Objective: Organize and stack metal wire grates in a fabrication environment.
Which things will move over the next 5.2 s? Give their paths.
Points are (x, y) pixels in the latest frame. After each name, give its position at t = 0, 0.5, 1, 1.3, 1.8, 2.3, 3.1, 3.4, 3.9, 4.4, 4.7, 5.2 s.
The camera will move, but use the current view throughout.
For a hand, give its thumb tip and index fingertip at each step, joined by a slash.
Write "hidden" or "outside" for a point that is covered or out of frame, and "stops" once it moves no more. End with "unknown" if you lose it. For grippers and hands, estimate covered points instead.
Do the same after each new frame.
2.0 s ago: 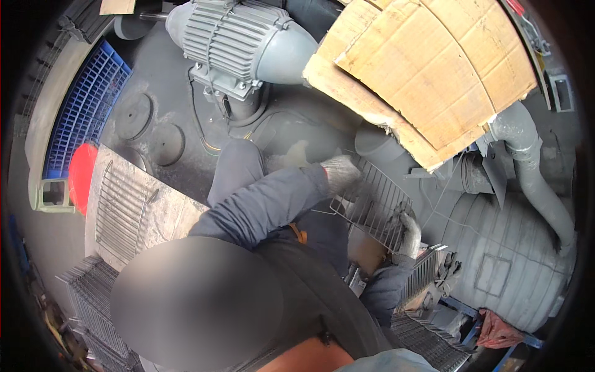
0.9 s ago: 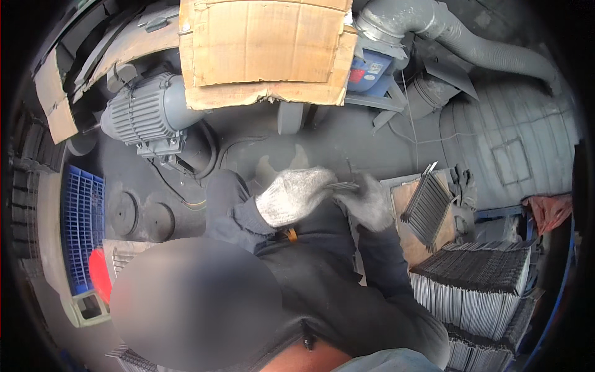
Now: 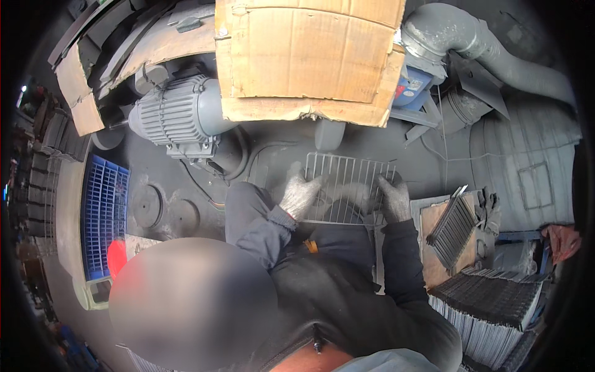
metal wire grate: (347, 190) (340, 185) (324, 184) (330, 183) (351, 186) (279, 203) (325, 212) (385, 194) (457, 224) stops
left hand: (325, 175)/(318, 175) (313, 172)/(309, 171) (292, 171)/(289, 176) (300, 175)/(302, 170) (315, 178)/(313, 173) (246, 202)/(244, 195) (290, 224)/(286, 212) (304, 222)/(300, 205) (239, 224)/(236, 217) (191, 235)/(187, 228) (176, 236)/(171, 231) (140, 270)/(130, 275)
right hand: (378, 179)/(376, 172) (371, 168)/(370, 166) (351, 167)/(351, 161) (367, 174)/(364, 163) (380, 179)/(378, 172) (314, 196)/(310, 180) (359, 210)/(363, 200) (413, 206)/(423, 199) (453, 243)/(458, 239) (460, 252)/(469, 240) (454, 251)/(460, 238) (446, 254)/(451, 242)

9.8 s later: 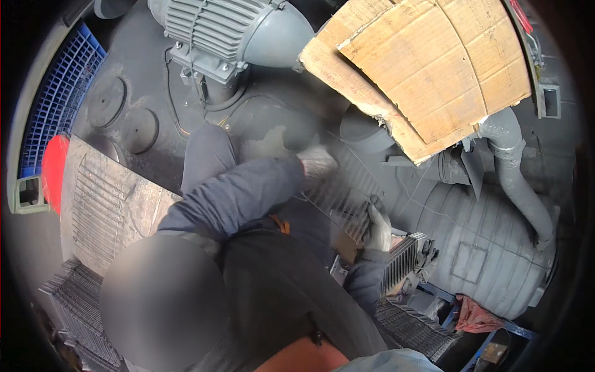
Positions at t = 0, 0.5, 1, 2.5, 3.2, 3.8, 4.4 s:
metal wire grate: (344, 188) (318, 164) (297, 147) (338, 180) (312, 162) (302, 164) (309, 168)
left hand: (326, 174)/(325, 173) (311, 156)/(313, 155) (279, 125)/(284, 130) (309, 174)/(308, 169) (300, 150)/(293, 148) (290, 151)/(283, 150) (293, 155)/(287, 153)
right hand: (372, 204)/(371, 195) (361, 181)/(359, 174) (340, 161)/(338, 156) (357, 214)/(361, 205) (338, 169)/(338, 165) (333, 167)/(333, 161) (338, 173)/(338, 171)

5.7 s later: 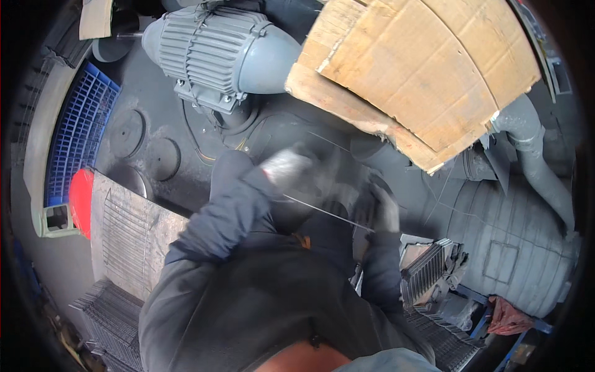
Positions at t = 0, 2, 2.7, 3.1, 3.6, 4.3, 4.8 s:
metal wire grate: (335, 179) (338, 229) (337, 230) (335, 226) (331, 206) (348, 216) (340, 215)
left hand: (305, 167)/(311, 166) (308, 210)/(312, 203) (303, 209)/(310, 204) (299, 207)/(307, 198) (297, 186)/(305, 185) (317, 209)/(321, 199) (303, 210)/(310, 200)
right hand: (374, 185)/(369, 176) (376, 246)/(373, 231) (372, 243)/(367, 231) (369, 238)/(362, 227) (368, 215)/(361, 205) (385, 227)/(387, 209) (373, 227)/(378, 215)

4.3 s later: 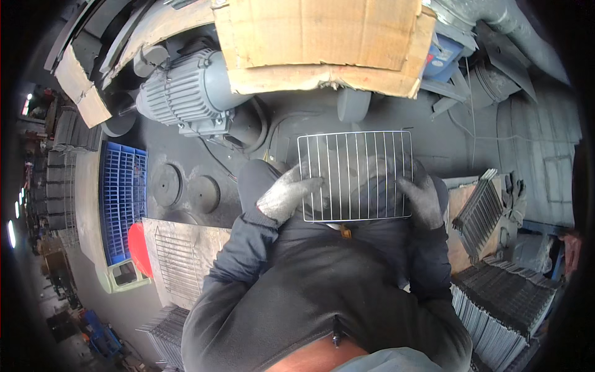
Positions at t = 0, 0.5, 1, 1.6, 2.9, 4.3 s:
metal wire grate: (356, 176) (347, 177) (349, 177) (351, 186) (372, 184) (348, 173)
left hand: (320, 177)/(325, 168) (309, 182)/(311, 172) (309, 179)/(303, 179) (316, 190)/(310, 188) (328, 198)/(328, 187) (317, 184)/(319, 184)
right hand: (400, 174)/(399, 157) (387, 179)/(390, 165) (373, 181)/(388, 158) (377, 183)/(387, 170) (402, 182)/(399, 182) (383, 179)/(382, 181)

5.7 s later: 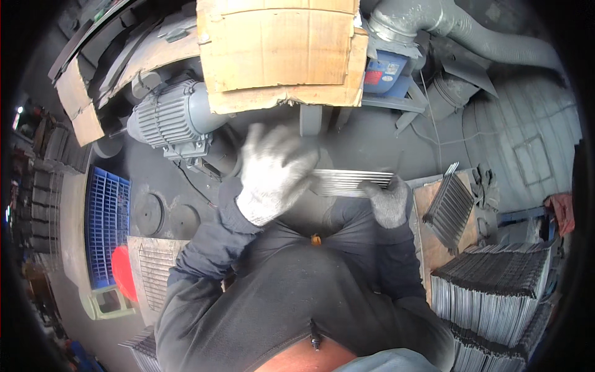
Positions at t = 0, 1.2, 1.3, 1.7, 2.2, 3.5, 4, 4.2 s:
metal wire grate: (349, 183) (313, 182) (311, 183) (287, 171) (352, 166) (453, 203) (449, 202) hidden
left hand: (305, 176)/(301, 155) (279, 170)/(282, 170) (279, 171)/(282, 172) (254, 166)/(261, 166) (318, 161)/(324, 159) (323, 182)/(327, 179) (150, 240)/(145, 235) (159, 279)/(149, 286)
right hand: (358, 185)/(367, 171) (353, 181)/(355, 168) (349, 178)/(348, 166) (321, 164)/(318, 160) (388, 165)/(387, 158) (448, 235)/(455, 220) (454, 226)/(464, 216) (449, 194)/(454, 188)

